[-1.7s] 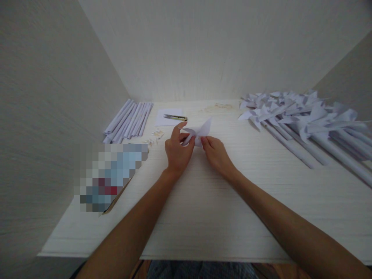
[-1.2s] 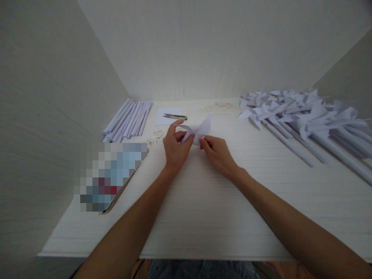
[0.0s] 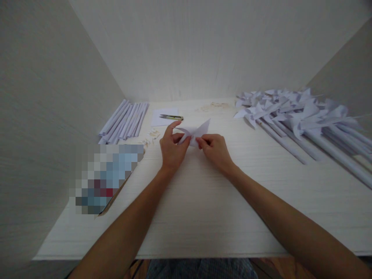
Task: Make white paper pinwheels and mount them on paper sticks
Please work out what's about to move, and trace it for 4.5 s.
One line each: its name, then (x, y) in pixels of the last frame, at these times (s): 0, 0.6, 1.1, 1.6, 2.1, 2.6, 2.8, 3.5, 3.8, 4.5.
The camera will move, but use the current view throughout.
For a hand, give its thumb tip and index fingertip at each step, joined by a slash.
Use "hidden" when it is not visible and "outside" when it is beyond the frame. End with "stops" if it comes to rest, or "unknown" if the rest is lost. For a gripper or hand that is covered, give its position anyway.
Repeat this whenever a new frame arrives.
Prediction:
left hand: (191, 137)/(182, 122) (190, 138)/(181, 122) (189, 135)/(178, 120) (189, 137)/(180, 122) (189, 137)/(179, 121) (188, 134)/(176, 119) (189, 135)/(176, 119) (188, 135)/(175, 119) (187, 135)/(173, 118) (189, 135)/(178, 120)

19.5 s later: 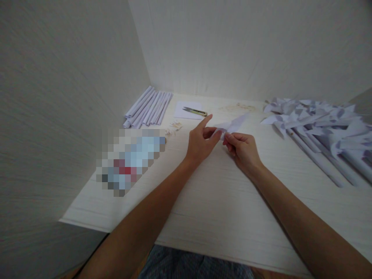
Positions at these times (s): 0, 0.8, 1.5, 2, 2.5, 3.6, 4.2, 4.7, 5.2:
left hand: (220, 132)/(215, 115) (221, 131)/(225, 131) (219, 131)/(223, 131) (218, 132)/(222, 130) (220, 133)/(224, 129) stops

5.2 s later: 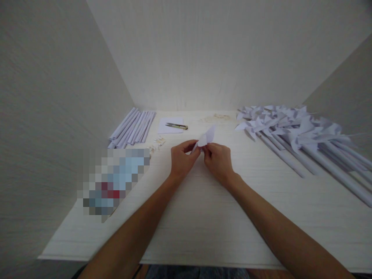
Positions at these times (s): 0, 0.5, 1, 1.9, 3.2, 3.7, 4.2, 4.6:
left hand: (200, 147)/(201, 141) (201, 146)/(200, 141) (199, 142)/(200, 143) (197, 143)/(197, 140) stops

